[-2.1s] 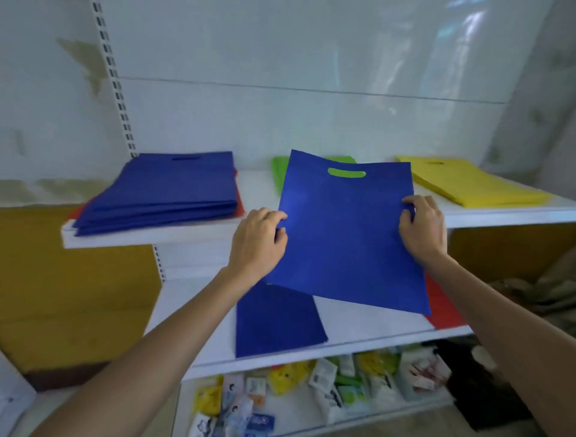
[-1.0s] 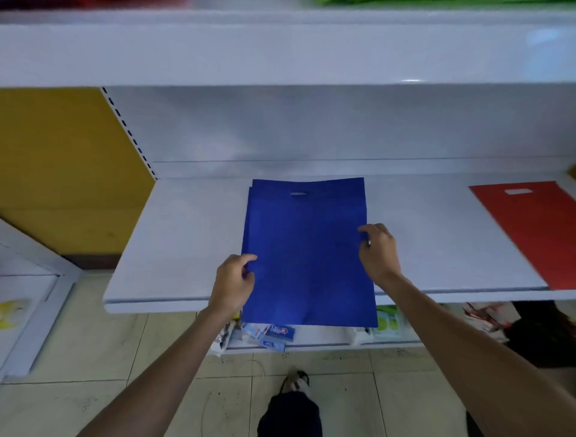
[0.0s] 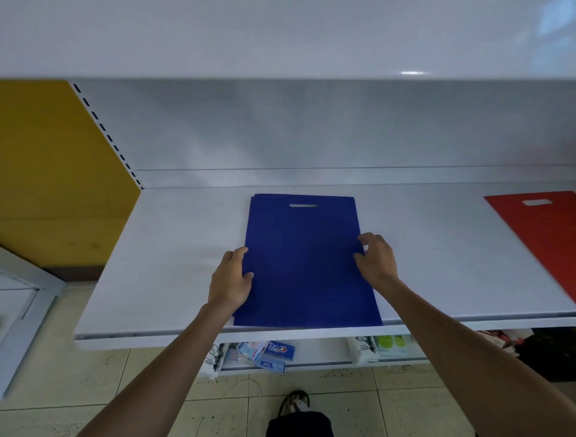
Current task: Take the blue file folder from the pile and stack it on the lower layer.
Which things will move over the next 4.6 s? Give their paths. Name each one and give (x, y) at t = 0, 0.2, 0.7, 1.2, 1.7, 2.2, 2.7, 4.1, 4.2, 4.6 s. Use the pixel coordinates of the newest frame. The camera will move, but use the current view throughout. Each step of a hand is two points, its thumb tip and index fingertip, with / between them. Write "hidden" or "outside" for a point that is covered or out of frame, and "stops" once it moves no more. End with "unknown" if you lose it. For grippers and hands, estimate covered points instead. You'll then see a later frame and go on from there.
left hand: (249, 268)/(244, 244) (245, 263)/(246, 240) (250, 261)/(246, 246) (292, 328)/(287, 287) unknown
right hand: (360, 253)/(360, 236) (363, 250)/(357, 228) (362, 251)/(363, 231) (448, 281)/(445, 239) unknown

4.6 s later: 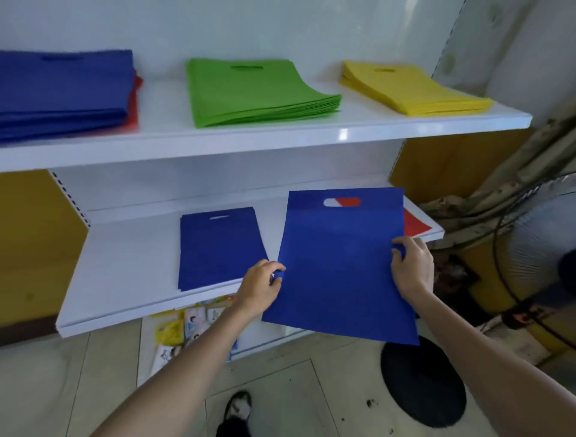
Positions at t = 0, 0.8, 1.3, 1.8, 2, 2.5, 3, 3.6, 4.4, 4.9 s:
blue flat bag with cut-out handle: (342, 263) (224, 245) stops
blue flat bag with cut-out handle: (52, 83) (52, 83) (52, 83) (52, 83) (52, 83) (52, 83) (48, 86) (26, 69) (186, 99) (352, 248)
left hand: (278, 274)/(284, 266) (188, 263)/(184, 252) (203, 255)/(205, 249) (217, 189)/(225, 174) (175, 142)/(183, 128) outside outside outside (89, 93)/(101, 78) (281, 248)/(293, 238)
right hand: (400, 248)/(396, 238) (257, 239)/(256, 225) (271, 237)/(268, 226) (301, 166)/(301, 155) (279, 116)/(282, 106) (120, 61)/(135, 53) (117, 74)/(129, 75) (102, 57)/(110, 48) (261, 78)/(256, 53) (410, 252)/(409, 241)

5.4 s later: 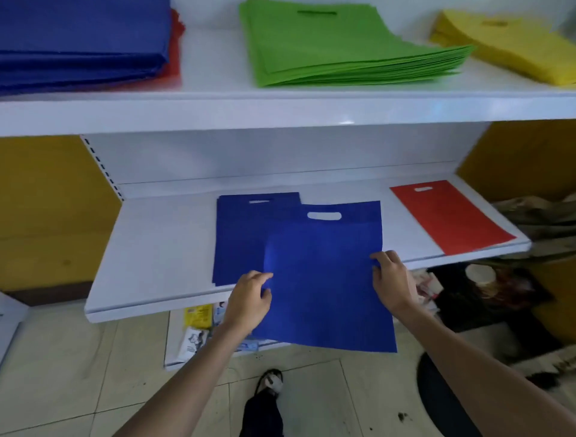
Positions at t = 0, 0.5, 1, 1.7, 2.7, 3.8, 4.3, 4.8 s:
blue flat bag with cut-out handle: (324, 276) (261, 235) stops
blue flat bag with cut-out handle: (76, 23) (76, 23) (76, 23) (76, 23) (81, 40) (176, 26) (432, 240) (353, 291)
left hand: (267, 285)/(271, 269) (223, 250)/(221, 235) (257, 267)/(260, 253) (109, 87)/(132, 66) outside outside (335, 267)/(346, 236) (289, 308)/(295, 286)
right hand: (379, 265)/(374, 254) (296, 236)/(295, 216) (339, 243)/(335, 221) (276, 34)/outside (152, 24)/(177, 25) outside (546, 252)/(546, 223) (411, 290)/(411, 270)

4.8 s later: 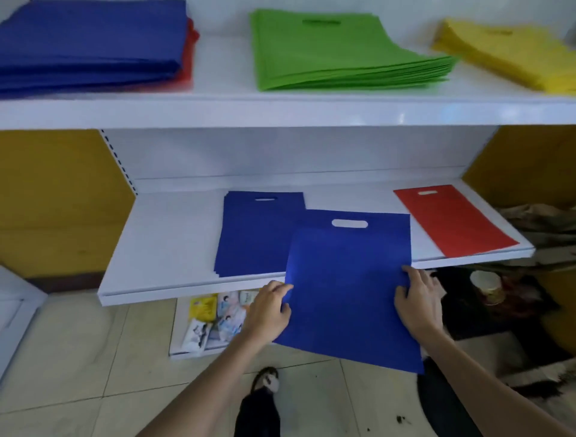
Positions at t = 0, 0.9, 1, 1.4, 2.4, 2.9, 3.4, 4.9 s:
blue flat bag with cut-out handle: (348, 287) (262, 230) stops
blue flat bag with cut-out handle: (90, 31) (90, 31) (90, 31) (90, 31) (136, 57) (117, 29) outside (292, 265)
left hand: (286, 298)/(292, 278) (236, 245)/(237, 233) (248, 252)/(250, 238) (295, 216)/(303, 193) (4, 32)/outside outside outside (236, 277)/(240, 262)
right hand: (403, 287)/(405, 268) (318, 242)/(319, 224) (330, 247)/(329, 225) (387, 173)/(383, 162) (174, 31)/(194, 41) (170, 11)/(177, 4) outside (337, 257)/(335, 242)

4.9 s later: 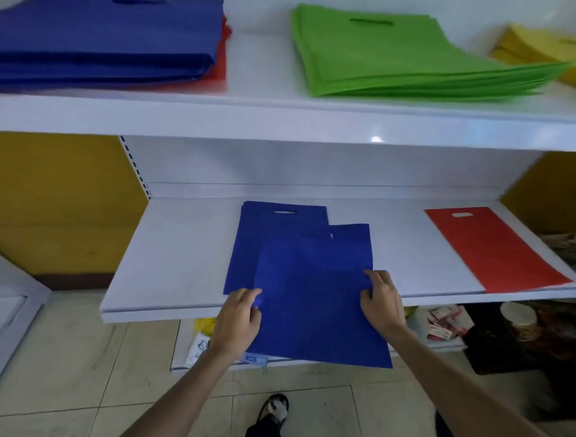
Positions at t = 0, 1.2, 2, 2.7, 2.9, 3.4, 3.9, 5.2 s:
blue flat bag with cut-out handle: (317, 294) (280, 252) (280, 252) (280, 252) (280, 252) (280, 252) (280, 252) hidden
blue flat bag with cut-out handle: (108, 25) (108, 25) (108, 25) (120, 37) (96, 12) outside (407, 192) (283, 252)
left hand: (254, 304)/(258, 286) (288, 287)/(288, 270) outside outside outside outside (295, 186)/(306, 140) (243, 264)/(231, 248)
right hand: (369, 289)/(367, 270) (392, 254)/(393, 224) outside (199, 18)/(216, 28) outside outside (548, 202)/(529, 176) (321, 244)/(323, 232)

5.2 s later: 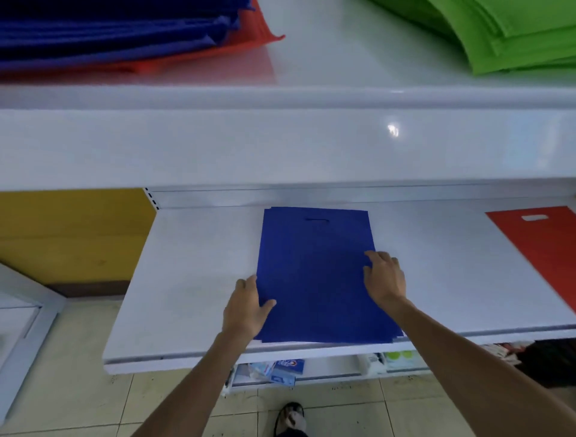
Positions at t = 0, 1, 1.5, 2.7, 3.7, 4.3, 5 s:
blue flat bag with cut-out handle: outside outside outside outside hidden outside (338, 295)
left hand: (274, 295)/(257, 273) (347, 356)/(347, 315) unknown
right hand: (369, 266)/(370, 249) (524, 324)/(516, 276) unknown

